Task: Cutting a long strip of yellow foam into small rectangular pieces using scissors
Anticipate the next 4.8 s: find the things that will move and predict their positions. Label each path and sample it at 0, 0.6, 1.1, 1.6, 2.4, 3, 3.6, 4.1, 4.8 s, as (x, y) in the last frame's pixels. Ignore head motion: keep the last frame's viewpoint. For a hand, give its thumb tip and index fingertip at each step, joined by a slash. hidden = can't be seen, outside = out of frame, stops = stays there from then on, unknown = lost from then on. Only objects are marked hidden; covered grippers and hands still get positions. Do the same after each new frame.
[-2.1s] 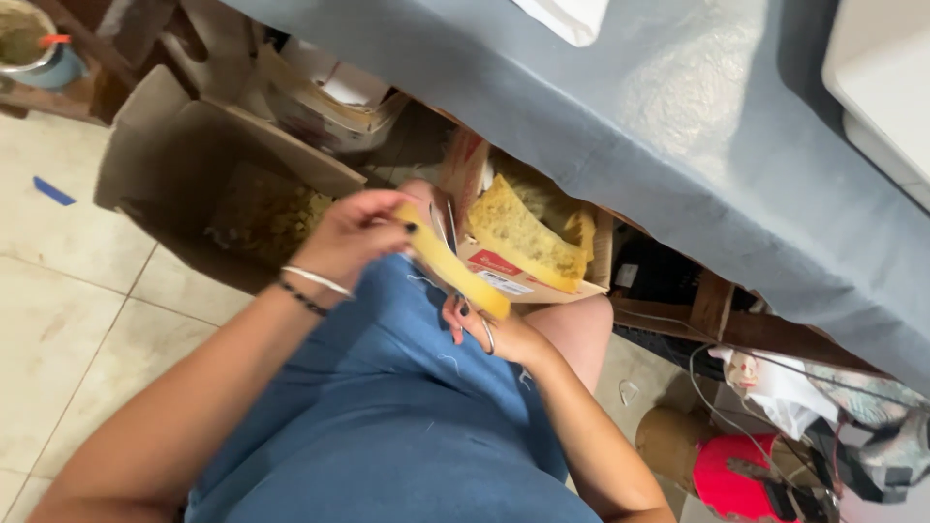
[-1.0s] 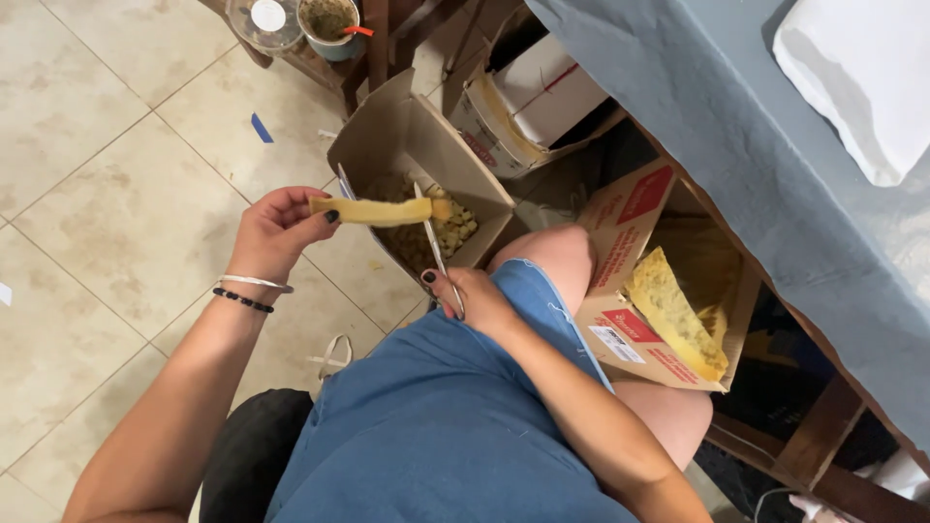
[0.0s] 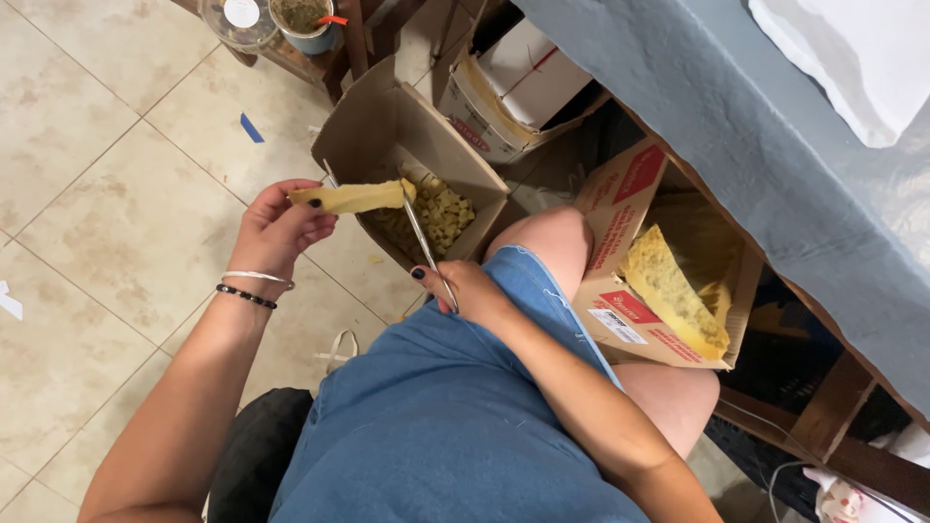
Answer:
yellow foam strip: (353, 196) (355, 196) (374, 220) (374, 207) (396, 213) (395, 220) (386, 209) (380, 212) (392, 214)
left hand: (317, 204)/(315, 184) (322, 207)/(330, 185) (368, 224)/(355, 183) (385, 222)/(382, 186) (397, 230)/(399, 200) (402, 231)/(404, 209) (387, 223)/(389, 197) (384, 221)/(379, 201) (390, 223)/(387, 193)

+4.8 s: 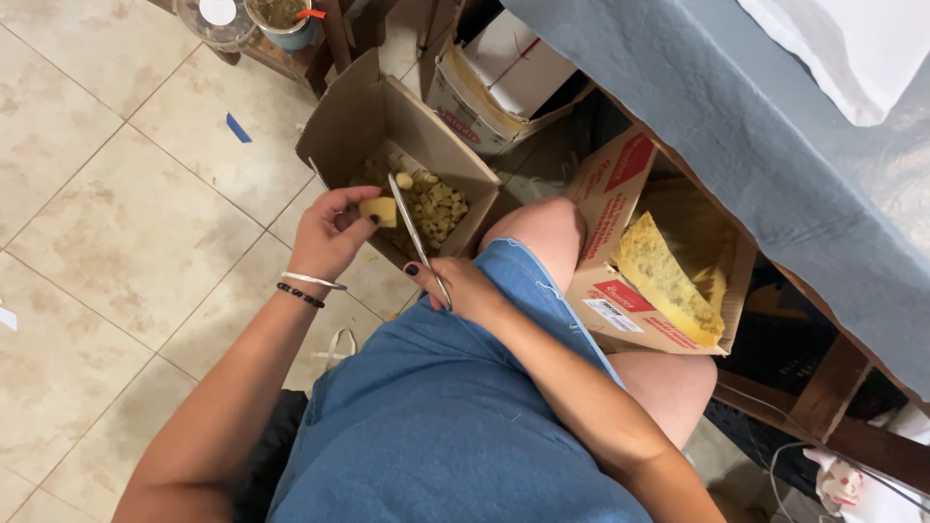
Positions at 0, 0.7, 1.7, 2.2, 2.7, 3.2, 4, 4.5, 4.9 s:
metal scissors: (416, 243) (413, 246) (453, 251) (692, 407) (697, 462) (638, 395) (613, 375) (626, 363) (617, 362)
yellow foam sheet: (667, 280) (667, 280) (667, 280) (667, 280) (683, 293) (653, 282) (664, 283) (661, 301) (665, 300)
left hand: (376, 220)/(371, 190) (390, 210)/(376, 200) (380, 198)/(366, 191) (545, 240)/(529, 248) (682, 341)/(651, 326) (619, 334)/(599, 333) (628, 294)/(605, 299) (614, 310)/(606, 315) (626, 307)/(610, 305)
right hand: (410, 274)/(430, 301) (403, 270)/(431, 303) (449, 285)/(451, 306) (669, 433)/(646, 427) (692, 490)/(667, 495) (626, 426)/(619, 439) (597, 386)/(596, 416) (619, 365)/(605, 397) (602, 360)/(601, 404)

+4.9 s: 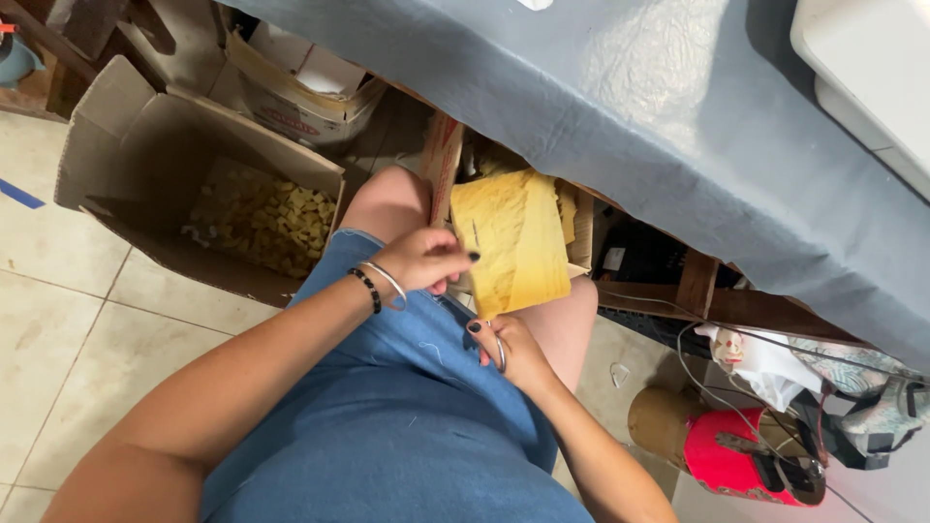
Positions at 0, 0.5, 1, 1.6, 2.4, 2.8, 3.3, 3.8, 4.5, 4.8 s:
metal scissors: (484, 317) (484, 310) (481, 302) (482, 261) (362, 248) (224, 242) (218, 258) (219, 256) (221, 257) (220, 263)
yellow foam strip: hidden hidden hidden (469, 283) (279, 184) (168, 228) (132, 238) (164, 240) (161, 243) (133, 242)
left hand: (473, 261)/(461, 263) (458, 236)/(449, 206) (448, 225)/(441, 203) (463, 243)/(460, 218) (292, 195)/(272, 166) (188, 235)/(167, 211) (139, 252)/(132, 219) (180, 253)/(168, 214) (178, 259)/(157, 214) (146, 255)/(130, 228)
right hand: (467, 321)/(481, 363) (469, 308)/(472, 340) (468, 308)/(480, 343) (477, 279)/(484, 313) (360, 295)/(368, 294) (223, 280)/(269, 302) (212, 287)/(245, 312) (219, 284)/(259, 312) (224, 285)/(256, 308) (222, 294)/(253, 313)

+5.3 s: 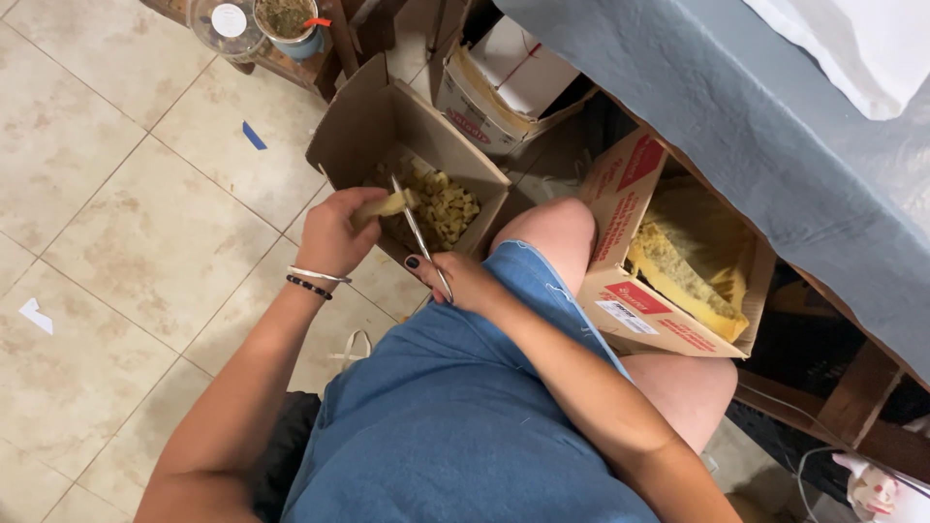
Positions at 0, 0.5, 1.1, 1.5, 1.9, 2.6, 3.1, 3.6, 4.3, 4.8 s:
left hand: (379, 222)/(385, 193) (390, 223)/(399, 195) (396, 223)/(391, 197) (369, 222)/(364, 193) (387, 221)/(390, 199) (385, 215)/(381, 195) (391, 215)/(385, 197) stops

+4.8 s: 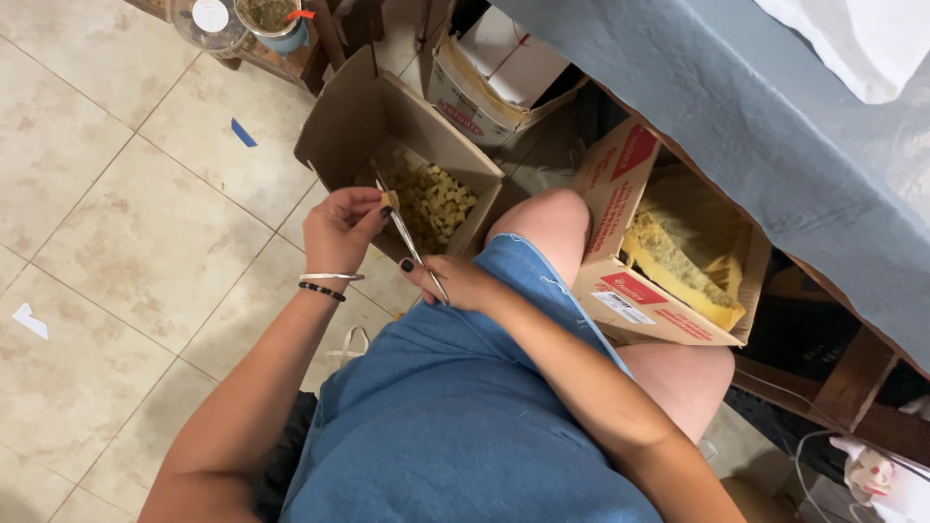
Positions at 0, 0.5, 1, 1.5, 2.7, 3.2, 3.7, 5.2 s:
metal scissors: (408, 241) (441, 232) (704, 421) (714, 456) (618, 357) (610, 369) (619, 354) (667, 368)
yellow foam sheet: (680, 272) (680, 272) (680, 272) (707, 278) (662, 269) (657, 270) (655, 278) (667, 280)
left hand: (382, 210)/(378, 194) (379, 201)/(367, 186) (654, 312)/(640, 328) (707, 325)/(700, 334) (608, 326)/(601, 328) (607, 290)/(600, 295) (608, 300)/(594, 312) (609, 257)/(602, 276)
right hand: (403, 271)/(424, 295) (431, 263)/(449, 295) (655, 440)/(657, 426) (727, 505)/(672, 493) (600, 373)/(596, 403) (592, 381)/(591, 400) (602, 352)/(601, 381) (662, 405)/(670, 436)

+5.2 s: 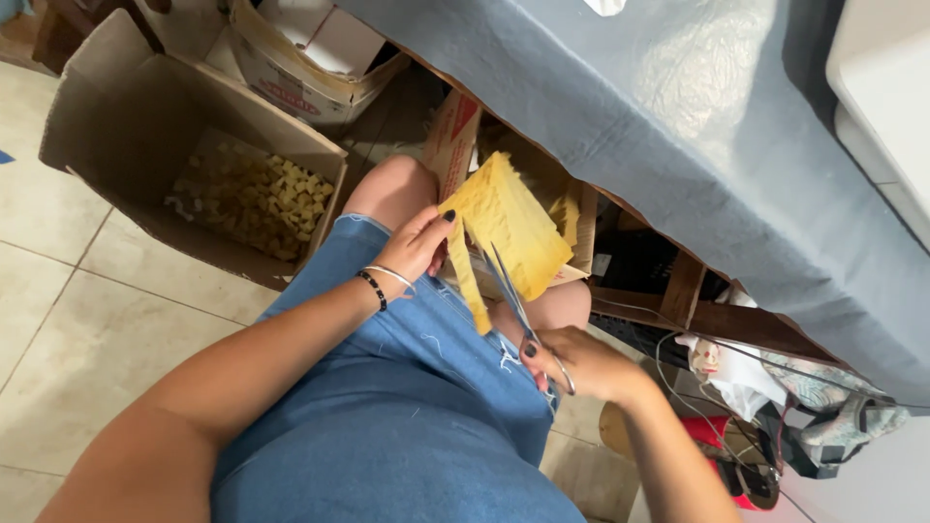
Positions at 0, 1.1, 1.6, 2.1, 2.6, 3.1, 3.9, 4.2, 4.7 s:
metal scissors: (520, 312) (525, 236) (537, 220) (399, 244) (286, 247) (238, 233) (241, 236) stops
yellow foam sheet: (509, 228) (546, 216) (513, 214) (466, 186) stops
yellow foam strip: hidden (499, 259) (270, 170) (235, 188) (229, 191) (154, 210) (161, 200) (187, 212) (184, 207)
left hand: (452, 216)/(450, 237) (497, 213)/(491, 218) (279, 138)/(269, 115) (241, 212)/(227, 181) (226, 216)/(212, 183) (153, 234)/(145, 192) (157, 222)/(147, 186) (185, 233)/(190, 195) (194, 223)/(178, 184)
right hand: (519, 349)/(534, 375) (515, 258)/(528, 292) (526, 248)/(534, 279) (396, 283)/(411, 299) (274, 286)/(302, 300) (235, 261)/(279, 290) (236, 270)/(279, 303) stops

